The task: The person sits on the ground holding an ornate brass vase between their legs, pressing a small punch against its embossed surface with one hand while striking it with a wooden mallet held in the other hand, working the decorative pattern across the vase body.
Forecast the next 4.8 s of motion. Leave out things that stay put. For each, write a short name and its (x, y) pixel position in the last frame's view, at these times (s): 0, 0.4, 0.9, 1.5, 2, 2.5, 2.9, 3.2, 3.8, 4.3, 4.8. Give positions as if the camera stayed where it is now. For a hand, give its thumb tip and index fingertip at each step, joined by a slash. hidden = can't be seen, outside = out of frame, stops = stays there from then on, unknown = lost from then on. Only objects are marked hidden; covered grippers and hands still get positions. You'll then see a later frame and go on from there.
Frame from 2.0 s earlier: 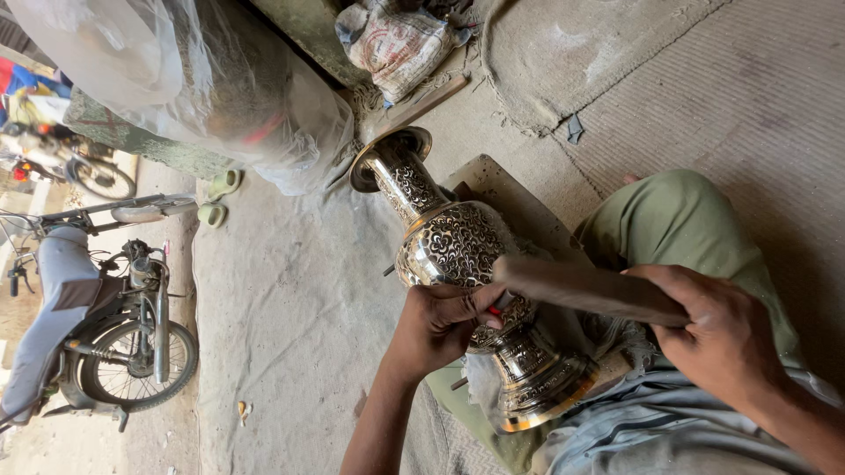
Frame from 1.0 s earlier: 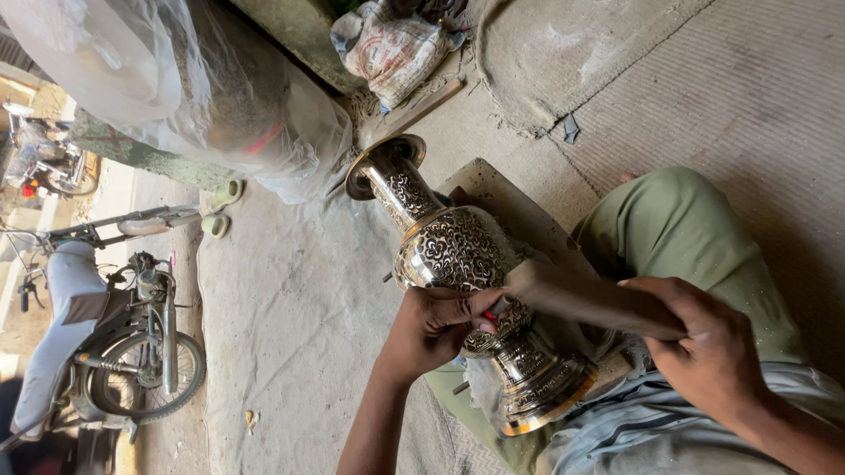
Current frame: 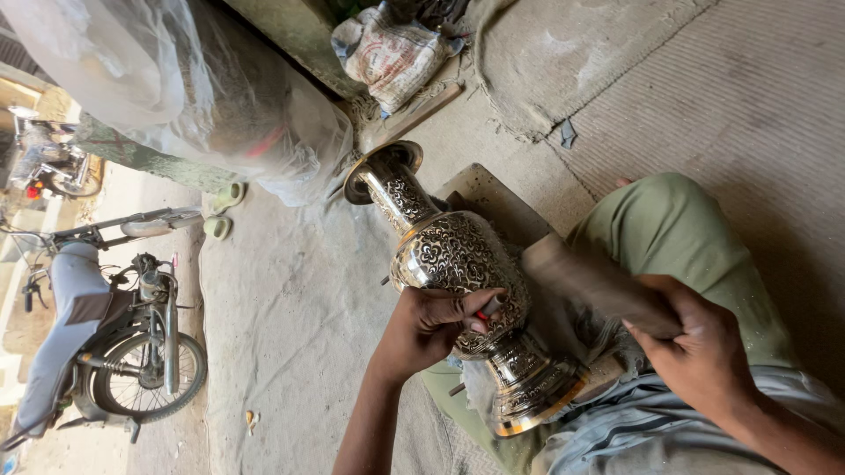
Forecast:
flat wooden mallet stick: (615, 293) (616, 294) (627, 265) (608, 271) (675, 254) (665, 243) (605, 265) (607, 262) (609, 263) (591, 292) (597, 286)
small metal punch with red band: (486, 311) (487, 309) (492, 306) (503, 297) (507, 305) (505, 297) (506, 294) (507, 291) (506, 291) (498, 299) (498, 300)
left hand: (466, 324)/(493, 291) (473, 324)/(494, 290) (483, 322)/(498, 280) (486, 316)/(510, 270) (476, 320)/(520, 282) (493, 313)/(512, 268) (493, 306)/(514, 265) (497, 301)/(517, 266) (495, 302)/(515, 267) (485, 301)/(513, 276) (478, 312)/(509, 279)
right hand: (631, 320)/(631, 288) (635, 318)/(636, 283) (641, 296)/(644, 260) (641, 298)/(632, 262) (626, 296)/(632, 288) (629, 278)/(634, 270) (625, 288)/(620, 256) (630, 288)/(626, 261) (620, 300)/(624, 282) (642, 305)/(623, 272) (618, 308)/(614, 282)

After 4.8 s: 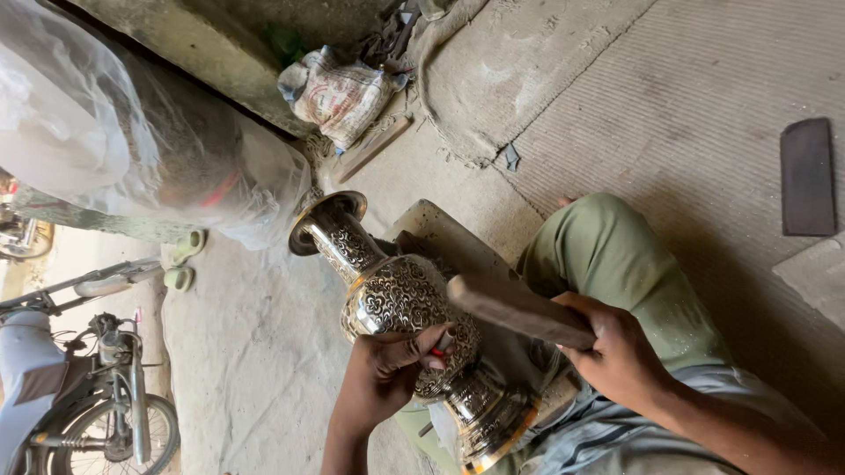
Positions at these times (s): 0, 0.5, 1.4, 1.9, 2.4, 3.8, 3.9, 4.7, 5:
flat wooden mallet stick: (535, 318) (593, 211) (492, 286) (465, 287) (468, 281) (489, 275) (493, 288) (488, 272) (560, 259)
small metal punch with red band: (440, 347) (323, 379) (387, 347) (388, 345) (388, 346) (389, 342) (388, 343) (367, 337) (327, 354)
left hand: (423, 360)/(446, 326) (337, 389)/(311, 358) (395, 360)/(384, 323) (394, 355)/(384, 322) (396, 354)/(387, 322) (393, 349)/(390, 324) (389, 350)/(382, 326) (376, 345)/(373, 328) (335, 369)/(313, 342)
right hand: (555, 338)/(549, 313) (581, 191)/(571, 187) (527, 293)/(496, 264) (500, 300)/(475, 274) (500, 303)/(481, 273) (524, 296)/(512, 275) (531, 295)/(508, 271) (524, 294)/(512, 264) (563, 314)/(562, 291)

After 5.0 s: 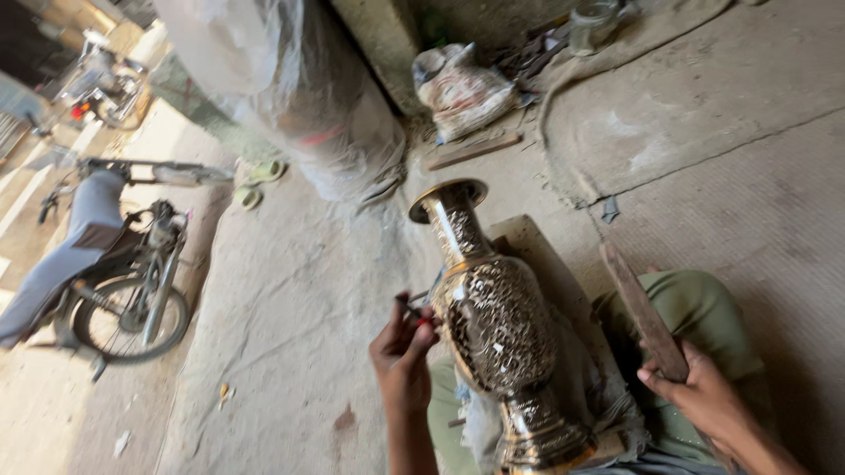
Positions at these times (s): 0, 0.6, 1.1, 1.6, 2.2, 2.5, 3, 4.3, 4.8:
flat wooden mallet stick: (650, 321) (640, 343) (650, 382) (668, 452) (640, 419) (688, 395) (613, 244) (514, 219) (515, 214)
small metal punch with red band: (419, 314) hidden hidden (355, 314) (426, 320) (442, 303) (469, 304) (477, 307) (478, 306)
left hand: (424, 330)/(407, 299) (409, 177)/(391, 153) (274, 18)/outside (364, 321)/(340, 294) (436, 336)/(416, 297) (453, 320)/(426, 276) (479, 319)/(463, 276) (479, 320)/(474, 285) (477, 317)/(475, 281)
right hand: (639, 372)/(643, 351) (642, 357)/(665, 337) (693, 55)/outside (628, 297)/(636, 262) (663, 418)/(660, 382) (734, 417)/(701, 380) (638, 341)/(641, 313) (573, 247)/(539, 236) (572, 249)/(540, 233)

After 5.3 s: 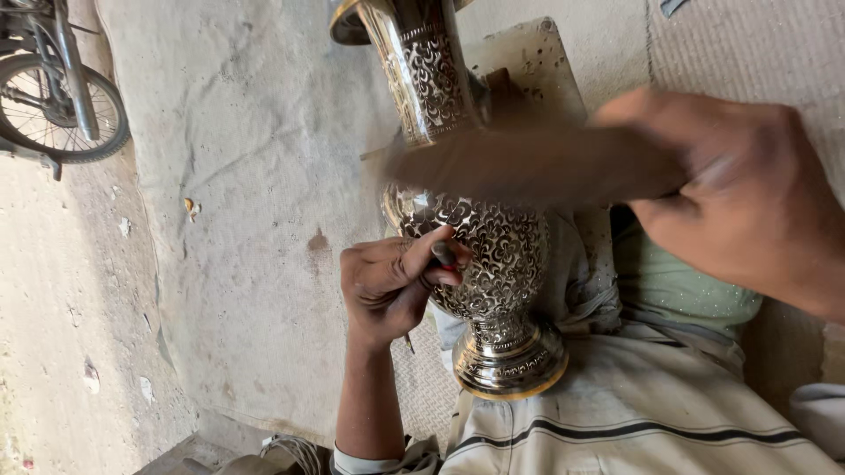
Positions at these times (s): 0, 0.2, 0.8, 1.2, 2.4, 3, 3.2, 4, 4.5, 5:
flat wooden mallet stick: (581, 166) (579, 152) (580, 179) (570, 135) (469, 102) (470, 158) (477, 157) (497, 135) (519, 116) (511, 116)
small metal punch with red band: (446, 260) (446, 259) (445, 257) (439, 250) (420, 240) (425, 244) (427, 246) (433, 246) (430, 240) (430, 238)
left hand: (441, 265)/(447, 238) (438, 264)/(448, 241) (430, 266)/(443, 244) (447, 263)/(430, 220) (435, 254)/(403, 210) (436, 246)/(412, 215) (441, 248)/(413, 216) (431, 244)/(432, 230) (444, 246)/(432, 214) (440, 246)/(424, 205)
right hand: (622, 183)/(581, 156) (638, 183)/(597, 146) (663, 187)/(611, 143) (623, 146)/(604, 128) (583, 130)/(541, 92) (605, 146)/(530, 120) (611, 143)/(535, 119) (604, 134)/(528, 92) (612, 134)/(556, 100) (632, 150)/(569, 112)

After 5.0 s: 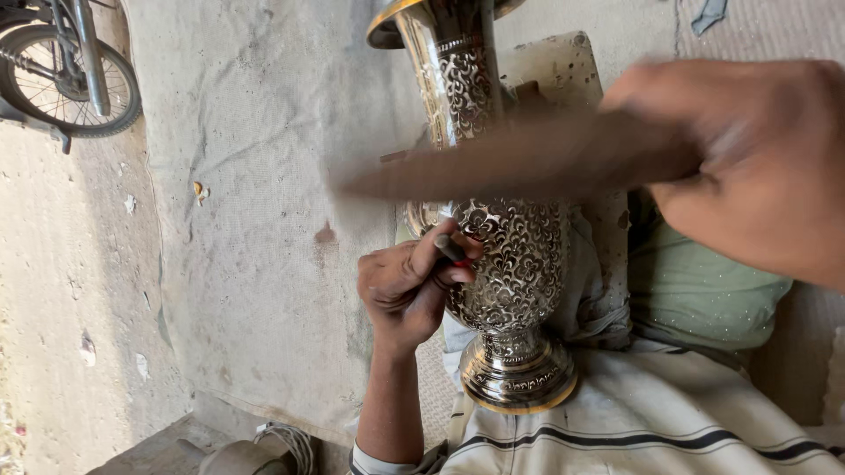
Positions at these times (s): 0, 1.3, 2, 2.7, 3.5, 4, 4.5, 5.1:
flat wooden mallet stick: (568, 157) (578, 153) (550, 124) (559, 47) (574, 121) (589, 120) (583, 149) (590, 123)
small metal punch with red band: (456, 255) (442, 251) (438, 246) (444, 245) (446, 246) (442, 247) (440, 245) (435, 241)
left hand: (464, 262)/(454, 223) (458, 261)/(432, 217) (459, 257)/(425, 221) (463, 261)/(442, 220) (463, 262)/(441, 219) (455, 262)/(440, 226) (454, 264)/(440, 232) (448, 257)/(425, 214)
right hand: (669, 184)/(610, 142) (690, 171)/(620, 136) (606, 150)/(554, 92) (608, 162)/(557, 121) (607, 157)/(590, 128) (638, 160)/(602, 125) (630, 155)/(575, 120) (680, 132)/(614, 107)

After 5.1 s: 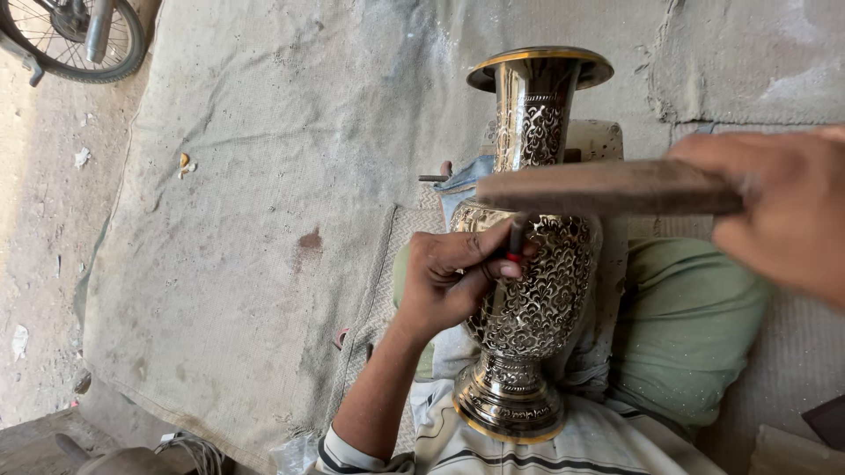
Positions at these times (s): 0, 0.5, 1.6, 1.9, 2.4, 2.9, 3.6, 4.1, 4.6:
flat wooden mallet stick: (647, 187) (631, 182) (636, 179) (617, 165) (636, 115) (657, 193) (674, 189) (671, 142) (642, 167)
small metal punch with red band: (515, 247) (516, 244) (510, 242) (512, 241) (512, 243) (511, 241) (515, 241) (506, 228) (512, 227)
left hand: (517, 266)/(519, 219) (513, 258)/(520, 211) (516, 258)/(512, 209) (518, 260)/(514, 218) (517, 260)/(518, 226) (518, 259)/(519, 214) (520, 260)/(526, 228) (518, 253)/(509, 205) (518, 244)/(517, 193)
right hand: (721, 211)/(670, 180) (657, 200)/(631, 177) (659, 191)/(632, 154) (648, 196)/(634, 162) (668, 201)/(645, 147) (674, 205)/(660, 168) (715, 206)/(672, 157) (686, 184)/(669, 142) (719, 208)/(674, 159)

